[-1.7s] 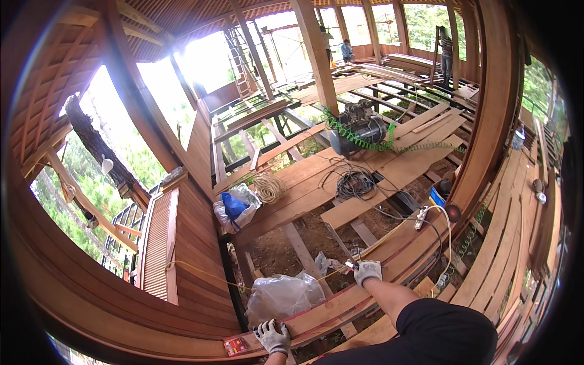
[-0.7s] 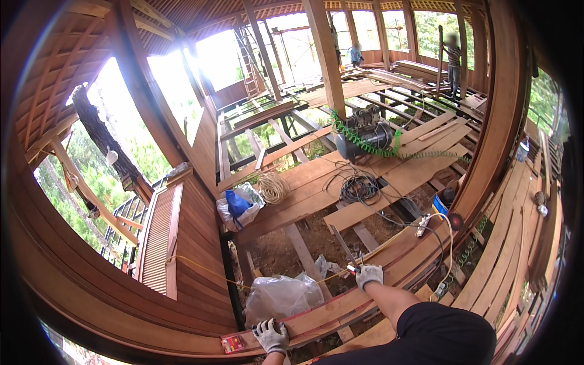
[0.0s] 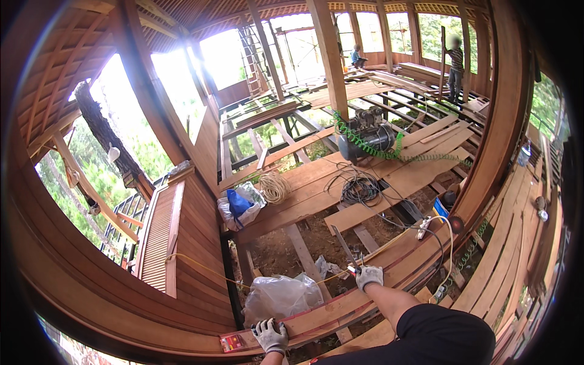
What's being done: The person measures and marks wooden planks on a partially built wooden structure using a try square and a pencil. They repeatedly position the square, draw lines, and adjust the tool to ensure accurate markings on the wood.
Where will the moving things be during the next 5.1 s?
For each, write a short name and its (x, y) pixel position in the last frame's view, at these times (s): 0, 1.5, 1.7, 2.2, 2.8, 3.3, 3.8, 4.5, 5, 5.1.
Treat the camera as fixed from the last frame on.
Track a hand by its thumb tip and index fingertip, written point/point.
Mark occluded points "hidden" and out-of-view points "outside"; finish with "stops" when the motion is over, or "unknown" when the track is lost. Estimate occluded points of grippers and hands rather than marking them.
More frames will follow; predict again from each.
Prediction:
try square with orange handle: (348, 253) (346, 251) (347, 251) (350, 249) (354, 256) (213, 357) hidden outside hidden hidden
left hand: (282, 325)/(273, 320) (282, 325)/(273, 320) (283, 325)/(273, 320) (284, 322)/(274, 317) outside outside unknown
right hand: (358, 272)/(361, 273) (357, 271)/(361, 272) (358, 270)/(362, 272) (360, 267)/(364, 269) (357, 254)/(361, 253) (232, 353)/(221, 347) outside outside unknown

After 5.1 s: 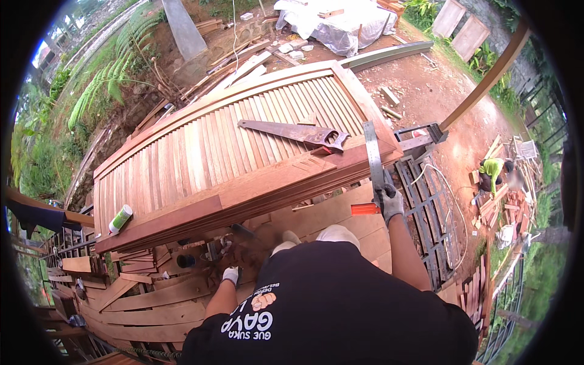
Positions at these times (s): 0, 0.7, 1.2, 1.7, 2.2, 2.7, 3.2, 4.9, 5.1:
try square with orange handle: (375, 172) (340, 122) stops
pencil: hidden (352, 117) (370, 102) (353, 117) (354, 120) (354, 124) (355, 127) hidden (206, 237)
left hand: (242, 265)/(241, 267) (287, 268)/(288, 271) (315, 264)/(321, 266) (282, 239)/(283, 236) (441, 100)/(431, 78) (451, 128)/(444, 101) (279, 246)/(277, 243) (259, 260)/(255, 256) (251, 261)/(246, 257)
right hand: (379, 188)/(377, 187) (350, 130)/(348, 127) (359, 120)/(367, 103) (359, 129)/(355, 127) (363, 137)/(359, 131) (359, 133)/(355, 128) (363, 131)/(360, 126) (225, 247)/(222, 239) (209, 244)/(205, 235)

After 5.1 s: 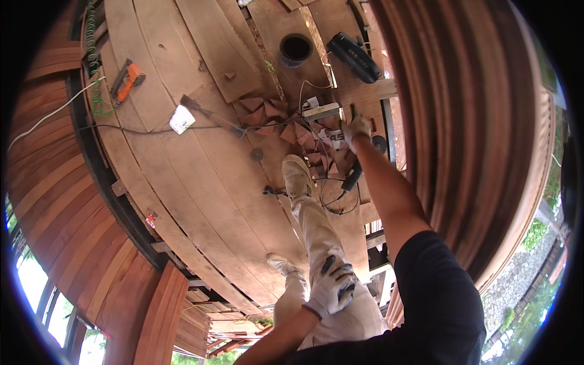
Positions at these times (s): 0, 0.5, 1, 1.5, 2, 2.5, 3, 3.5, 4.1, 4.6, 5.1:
black angle grinder: (358, 170) (358, 170) (358, 170) (368, 162) (339, 194) (315, 259) (225, 273) (61, 84) hidden hidden hidden
left hand: (350, 291)/(356, 279) (357, 285)/(364, 269) (358, 285)/(365, 270) (351, 303)/(360, 286) (327, 302)/(332, 292) (233, 330)/(233, 327) (111, 243)/(120, 235) (80, 161)/(88, 162) unknown
right hand: (341, 118)/(354, 105) (361, 81)/(374, 71) (359, 90)/(379, 85) (353, 170)/(362, 169) (321, 203)/(335, 190) (320, 279)/(333, 253) (258, 304)/(275, 264) (78, 169)/(121, 117) unknown

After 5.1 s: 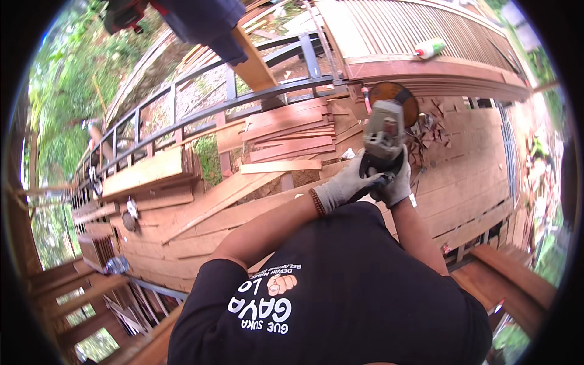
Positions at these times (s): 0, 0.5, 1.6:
black angle grinder: (384, 141) (429, 149) (399, 147)
left hand: (382, 177)/(379, 152) (405, 187)/(401, 174) (365, 154)/(372, 137)
right hand: (367, 169)/(388, 142) (434, 150)/(428, 132) (417, 159)/(405, 146)

